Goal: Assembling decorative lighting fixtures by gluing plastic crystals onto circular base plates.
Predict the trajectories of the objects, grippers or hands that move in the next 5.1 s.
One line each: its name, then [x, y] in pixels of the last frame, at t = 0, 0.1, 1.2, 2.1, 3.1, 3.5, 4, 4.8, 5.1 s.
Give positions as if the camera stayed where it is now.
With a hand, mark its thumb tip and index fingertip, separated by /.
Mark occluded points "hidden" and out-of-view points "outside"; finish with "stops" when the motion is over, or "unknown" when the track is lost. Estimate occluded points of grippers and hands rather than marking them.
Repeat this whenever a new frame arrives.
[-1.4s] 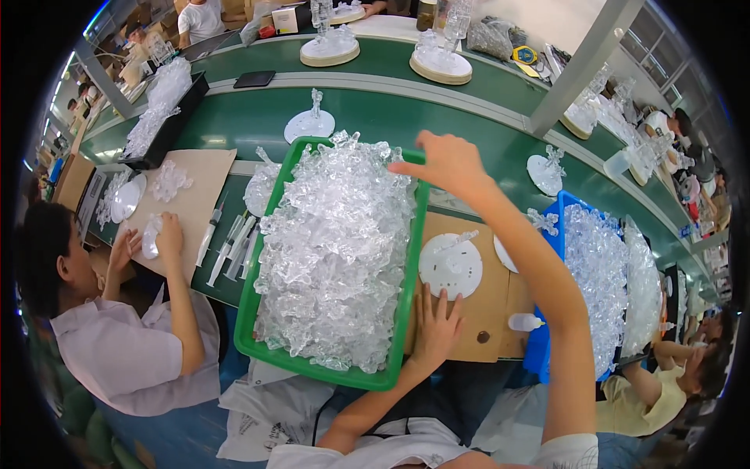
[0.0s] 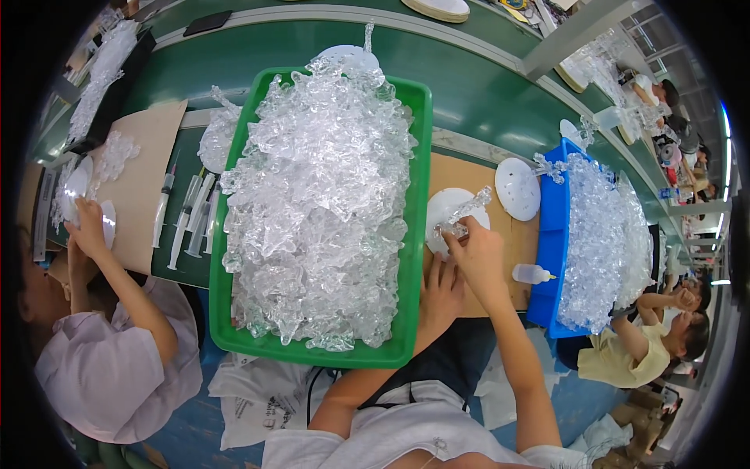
white round base plate with crystal cross: [456, 219] [456, 219] [456, 219] [456, 219] [474, 251] [465, 250] [467, 248] [455, 247] [455, 247]
white round base plate with crystal cross: [349, 61] [349, 61] [349, 61] [452, 152] stops
clear plastic crystal ornament: [451, 230] [450, 230] [448, 246] stops
small clear plastic crystal: hidden hidden hidden hidden hidden [587, 245] [461, 265] stops
left hand: [461, 287]/[456, 266] [460, 286]/[456, 267] [454, 278]/[445, 249] [447, 295]/[445, 262] [424, 261]/[414, 247] [424, 264]/[417, 256] [419, 267]/[421, 250] [434, 297]/[438, 274] [434, 301]/[440, 277]
right hand: [446, 232]/[457, 226] [445, 234]/[457, 228] [487, 210]/[492, 197] [466, 134]/[475, 120] [568, 228]/[581, 211] [577, 253]/[591, 220] [462, 284]/[475, 259] [469, 268]/[478, 261] [467, 269]/[474, 265]

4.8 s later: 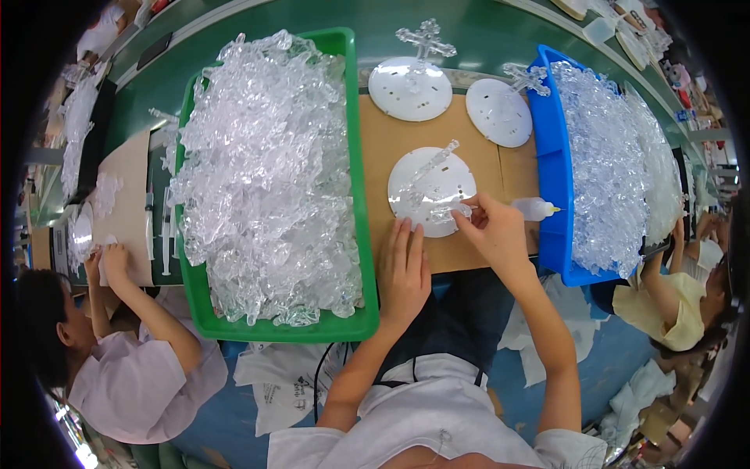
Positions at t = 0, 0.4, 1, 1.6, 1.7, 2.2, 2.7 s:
small glue bottle with yellow nozzle: [532, 209] [532, 209] [532, 209] [490, 269] [489, 266] [490, 260] [484, 265]
left hand: [421, 252]/[419, 226] [423, 257]/[423, 229] [426, 256]/[425, 222] [439, 253]/[443, 223] stops
right hand: [455, 213]/[465, 204] [450, 214]/[461, 209] [497, 242]/[528, 226] [468, 275]/[489, 256] [466, 272]/[485, 253] [466, 267]/[483, 250] [462, 273]/[478, 257]

